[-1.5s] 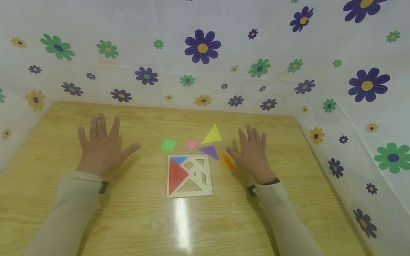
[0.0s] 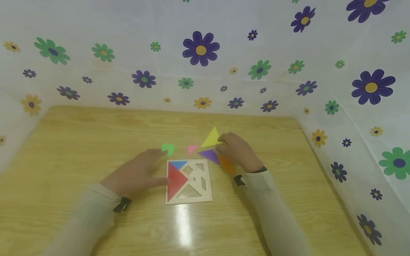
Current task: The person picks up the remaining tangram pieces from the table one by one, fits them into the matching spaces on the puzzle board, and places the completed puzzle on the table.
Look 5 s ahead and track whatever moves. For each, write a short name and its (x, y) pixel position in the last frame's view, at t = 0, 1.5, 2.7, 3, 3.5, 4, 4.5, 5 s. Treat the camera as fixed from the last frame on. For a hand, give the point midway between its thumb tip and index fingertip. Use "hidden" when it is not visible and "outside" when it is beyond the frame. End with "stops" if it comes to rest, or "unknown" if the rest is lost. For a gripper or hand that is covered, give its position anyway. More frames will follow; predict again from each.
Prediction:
yellow triangle tangram piece: (212, 139) (212, 137) (212, 136) (216, 135) (218, 134) (223, 136) (222, 138) (222, 144)
left hand: (171, 163) (176, 179) stops
right hand: (219, 143) (214, 145) (216, 148) (219, 146) (223, 144) (226, 143) (229, 146) (229, 147)

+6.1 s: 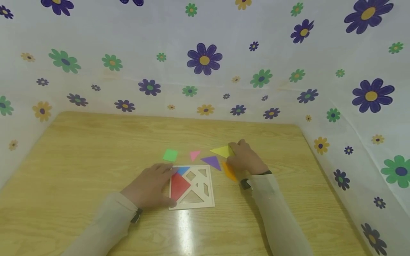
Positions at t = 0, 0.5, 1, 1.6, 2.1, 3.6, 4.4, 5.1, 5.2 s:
yellow triangle tangram piece: (223, 151) (222, 152) (222, 153) (224, 153) (209, 166) (193, 193) stops
right hand: (230, 152) (227, 151) (227, 153) (230, 146) (214, 159) (197, 182) stops

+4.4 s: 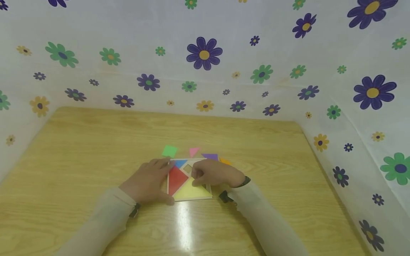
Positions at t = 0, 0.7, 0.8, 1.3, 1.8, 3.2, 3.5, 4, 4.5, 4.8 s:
right hand: (196, 181) (195, 182) (196, 180) (217, 151) (223, 148) (231, 165) stops

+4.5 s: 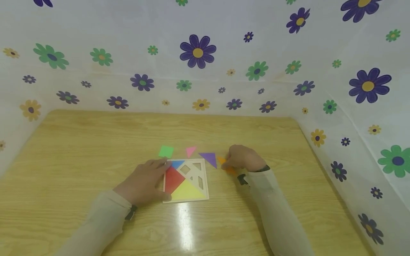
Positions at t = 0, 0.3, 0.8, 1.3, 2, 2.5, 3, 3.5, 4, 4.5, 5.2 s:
orange parallelogram tangram piece: (226, 166) (226, 166) (224, 164) (224, 164) (225, 161) (222, 157) (213, 155) (211, 155) (210, 158) (210, 159) (203, 172)
right hand: (229, 165) (228, 165) (227, 164) (227, 164) (229, 160) (223, 154) (217, 154) (215, 154) (213, 158) (213, 158) (208, 166)

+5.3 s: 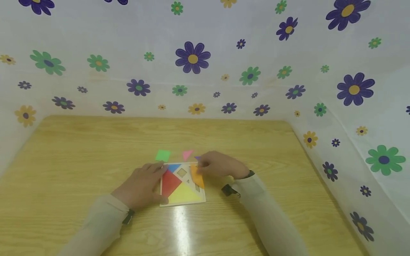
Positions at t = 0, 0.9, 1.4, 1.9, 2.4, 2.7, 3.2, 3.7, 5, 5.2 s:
orange parallelogram tangram piece: (197, 176) (196, 181) (197, 185) stops
right hand: (204, 169) (201, 177) (204, 179) (205, 179) (209, 154) (211, 148) (210, 149) (210, 151) (202, 149) (192, 150)

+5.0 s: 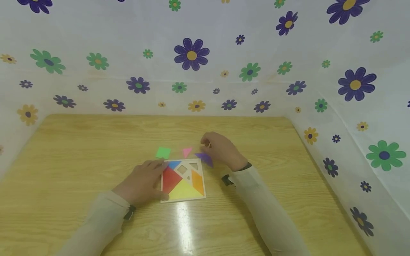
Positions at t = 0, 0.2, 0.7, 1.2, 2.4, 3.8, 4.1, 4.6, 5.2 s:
green square tangram piece: (163, 152) (163, 152) (163, 152) (162, 153) (179, 151) (198, 150) (198, 150) (195, 144) (193, 145)
right hand: (202, 146) (192, 147) (170, 150) (168, 160) (182, 150) (201, 146) stops

